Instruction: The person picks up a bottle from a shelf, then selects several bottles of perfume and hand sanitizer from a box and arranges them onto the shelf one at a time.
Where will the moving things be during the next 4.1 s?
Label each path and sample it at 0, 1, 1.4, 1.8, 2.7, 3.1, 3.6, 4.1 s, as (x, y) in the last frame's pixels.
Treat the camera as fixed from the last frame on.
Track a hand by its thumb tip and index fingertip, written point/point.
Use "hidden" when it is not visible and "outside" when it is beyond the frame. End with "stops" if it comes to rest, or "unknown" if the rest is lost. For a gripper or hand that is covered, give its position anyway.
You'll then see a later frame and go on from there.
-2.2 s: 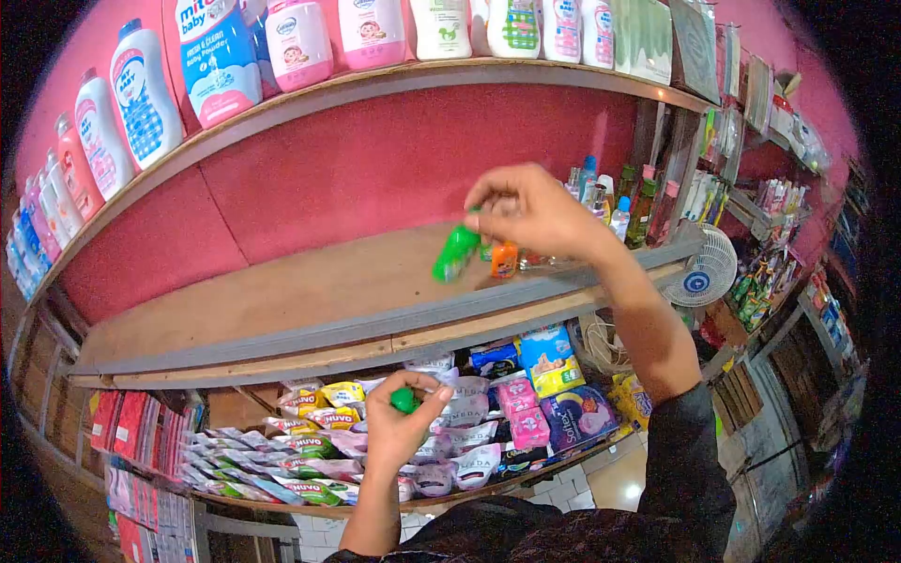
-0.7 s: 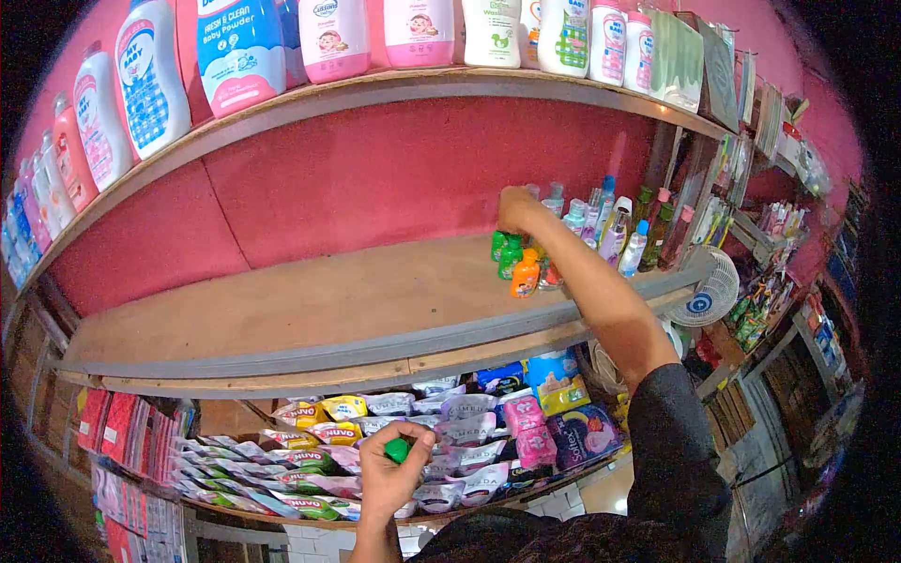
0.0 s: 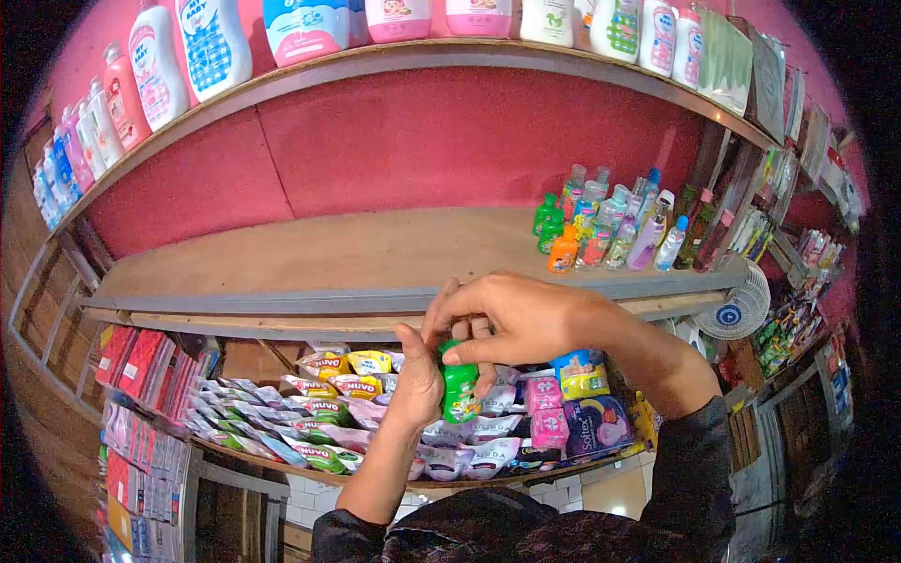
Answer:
small green bottle: (459, 383) (536, 180) (536, 203) stops
left hand: (389, 327)/(452, 291) (422, 433)/(425, 414) (431, 435)/(429, 415) (433, 438)/(431, 414) (440, 452)/(437, 428) (447, 457)/(444, 431) (453, 465)/(448, 438) (447, 470)/(443, 444)
right hand: (454, 360)/(448, 339) (535, 167)/(543, 165) (541, 187)/(546, 185) (542, 189)/(544, 188) (557, 216)/(565, 200) (559, 211)/(560, 197) (564, 233)/(579, 218) (561, 234)/(578, 218)

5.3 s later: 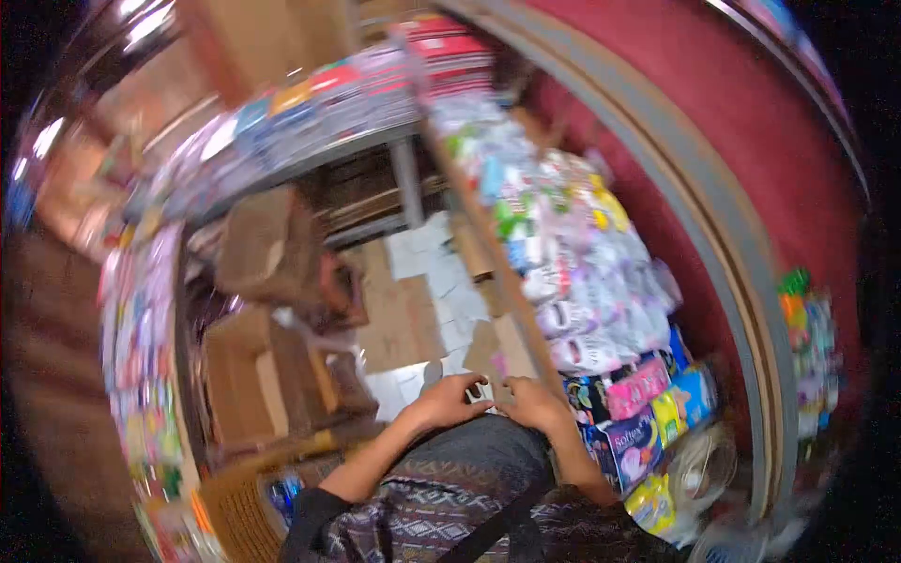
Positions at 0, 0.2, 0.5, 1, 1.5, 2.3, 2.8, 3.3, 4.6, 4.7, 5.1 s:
dark blue perfume bottle with light blue cap: hidden hidden hidden hidden hidden (321, 497) (334, 493) (341, 496) (326, 468) (338, 460) (390, 421)
dark blue perfume bottle with light blue cap: hidden hidden hidden hidden hidden hidden hidden hidden (307, 497) (309, 492) (367, 457)
dark blue perfume bottle with light blue cap: hidden hidden hidden hidden hidden hidden hidden hidden (299, 507) (300, 501) (348, 468)
left hand: (489, 404)/(482, 384) (437, 417)/(423, 397) (372, 451)/(356, 443) (305, 522)/(303, 533) (312, 526)/(316, 530) (309, 517)/(302, 516) (313, 527)/(304, 524) (310, 496)/(304, 503) (309, 511)/(306, 484) (312, 503)/(313, 488) (375, 473)/(369, 459)
right hand: (502, 401)/(509, 386) (468, 416)/(477, 397) (414, 444)/(409, 419) (357, 490)/(350, 469) (360, 501)/(353, 483) (303, 495)/(311, 496) (316, 497)/(323, 494) (320, 498)/(329, 494) (310, 465)/(316, 469) (320, 459)/(326, 461) (391, 406)/(392, 406)

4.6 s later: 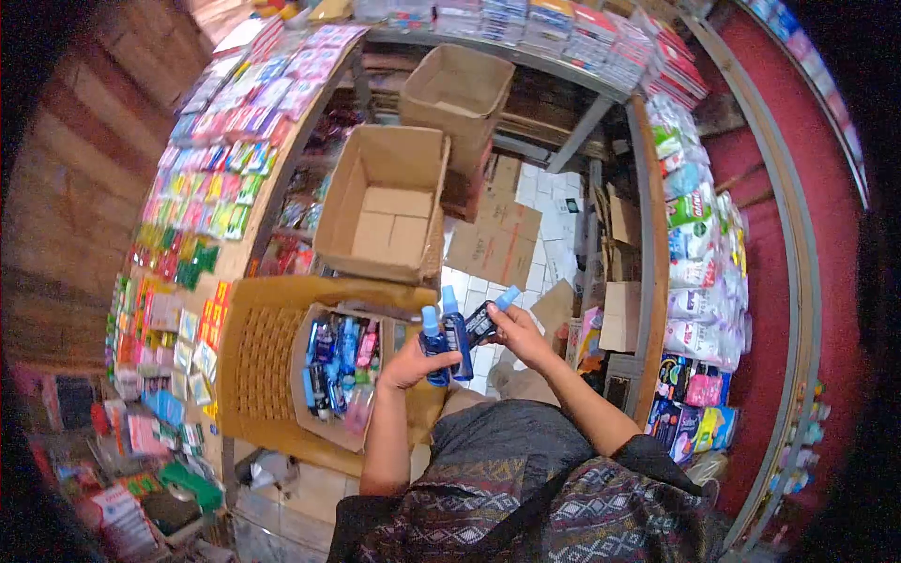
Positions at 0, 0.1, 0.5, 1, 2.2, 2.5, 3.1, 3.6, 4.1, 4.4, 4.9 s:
dark blue perfume bottle with light blue cap: (484, 320) (502, 317) (583, 301) (703, 302) (838, 349) (827, 354) (822, 359) (822, 358) (823, 357) (838, 340) (838, 340)
dark blue perfume bottle with light blue cap: (458, 342) (478, 336) (572, 317) (675, 301) (722, 246) (725, 254) (729, 261) (731, 258) (732, 261) (755, 265) (810, 289)
dark blue perfume bottle with light blue cap: (435, 352) (456, 344) (567, 320) (682, 291) (725, 227) (727, 234) (733, 242) (735, 239) (735, 242) (757, 245) (799, 272)
left hand: (459, 359)/(458, 328) (482, 350)/(481, 334) (590, 336)/(582, 321) (687, 319)/(684, 297) (726, 249)/(729, 246) (729, 256)/(731, 252) (732, 263)/(733, 258) (735, 258)/(734, 255) (736, 263)/(735, 259) (758, 267)/(756, 259) (799, 293)/(801, 291)
right hand: (492, 306)/(479, 315) (509, 304)/(495, 311) (615, 284)/(603, 286) (728, 305)/(721, 302) (848, 350)/(849, 361) (838, 353)/(839, 362) (832, 358)/(833, 368) (832, 357)/(833, 365) (833, 356)/(834, 365) (848, 337)/(850, 348) (826, 279)/(824, 283)

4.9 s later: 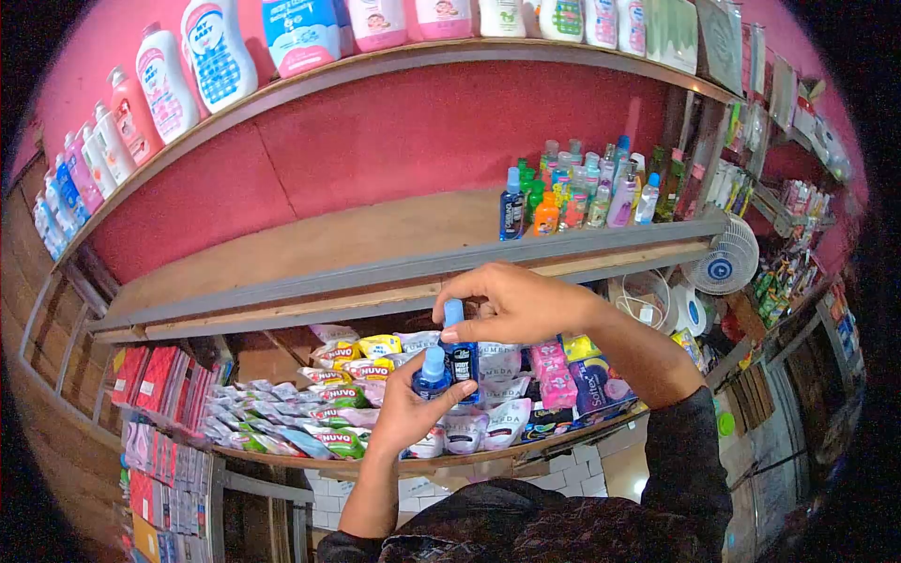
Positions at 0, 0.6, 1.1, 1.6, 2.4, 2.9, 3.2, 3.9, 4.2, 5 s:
dark blue perfume bottle with light blue cap: (460, 356) (442, 317) (490, 146) (498, 187) stops
dark blue perfume bottle with light blue cap: (432, 379) (404, 381) (371, 431) (370, 439) (374, 438) (381, 421) (417, 362) (432, 180) (474, 141) (489, 175)
left hand: (473, 386)/(460, 364) (443, 371)/(422, 345) (403, 418)/(394, 409) (396, 424)/(389, 418) (401, 424)/(394, 419) (413, 412)/(404, 404) (456, 366)/(446, 367) (428, 407)/(421, 395) (416, 440)/(413, 434) (435, 442)/(430, 434)
right hand: (452, 344)/(449, 325) (458, 274)/(459, 267) (501, 120)/(508, 114) (498, 161)/(506, 152) (502, 168)/(509, 156) (471, 160)/(485, 145) (422, 339)/(418, 310) (464, 148)/(460, 145) (487, 118)/(494, 116) (497, 153)/(504, 153)

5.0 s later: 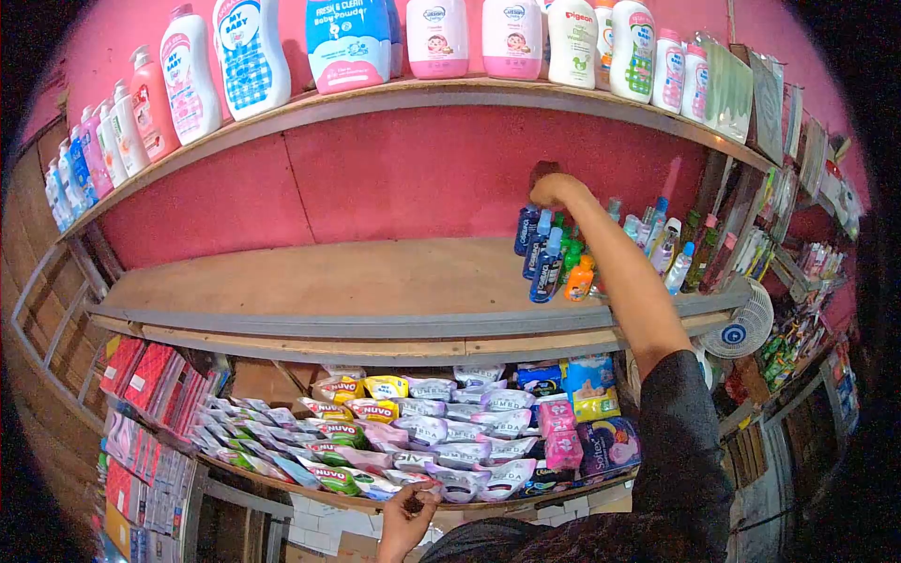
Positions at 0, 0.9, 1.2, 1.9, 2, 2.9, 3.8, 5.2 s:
left hand: (438, 499)/(433, 490) (433, 508)/(427, 498) (434, 518)/(429, 509) outside outside unknown
right hand: (536, 205)/(543, 205) (539, 190)/(548, 183) (525, 306)/(531, 290) (533, 549)/(522, 535) (536, 562)/(523, 549) outside outside unknown

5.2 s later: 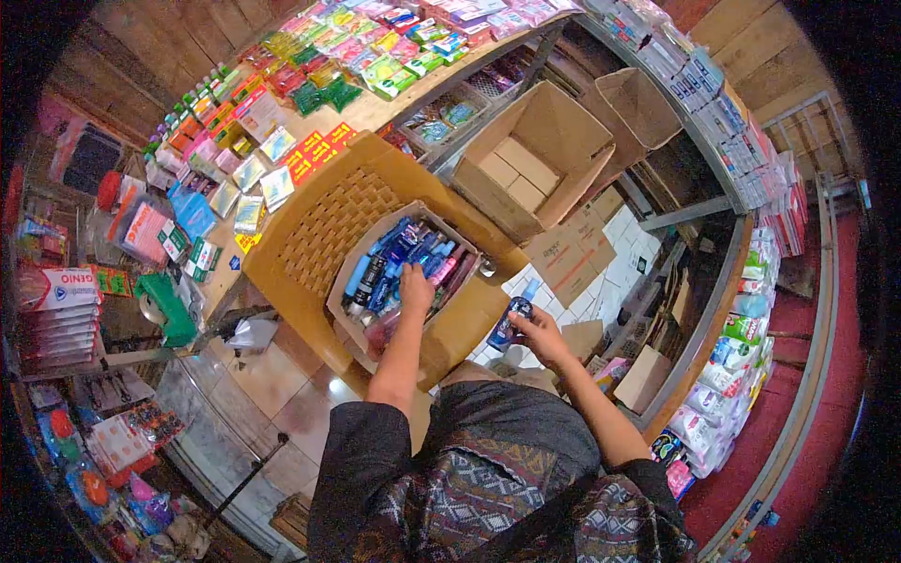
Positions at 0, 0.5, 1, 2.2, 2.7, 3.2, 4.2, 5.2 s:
dark blue perfume bottle with light blue cap: (510, 324) (497, 315) (502, 319) (514, 326) (532, 323) (607, 340) (755, 424) (806, 487)
blue perfume bottle with light blue cap: (417, 260) (489, 303) (513, 306) (502, 327) (511, 330) (584, 339) (741, 406) (771, 371)
blue perfume bottle with light blue cap: hidden hidden hidden (380, 284) (480, 307) (563, 328) (749, 391) (776, 356)
left hand: (428, 279)/(418, 267) (480, 319)/(478, 306) (398, 291)/(393, 284) (386, 285)/(374, 279) (505, 292)/(500, 289) (587, 339)/(584, 325) (744, 405)/(744, 403) (776, 369)/(774, 369)
right hand: (513, 314)/(509, 312) (511, 300)/(501, 297) (522, 304)/(514, 303) (528, 313)/(517, 310) (545, 308)/(526, 304) (620, 326)/(596, 324) (763, 427)/(759, 425) unknown

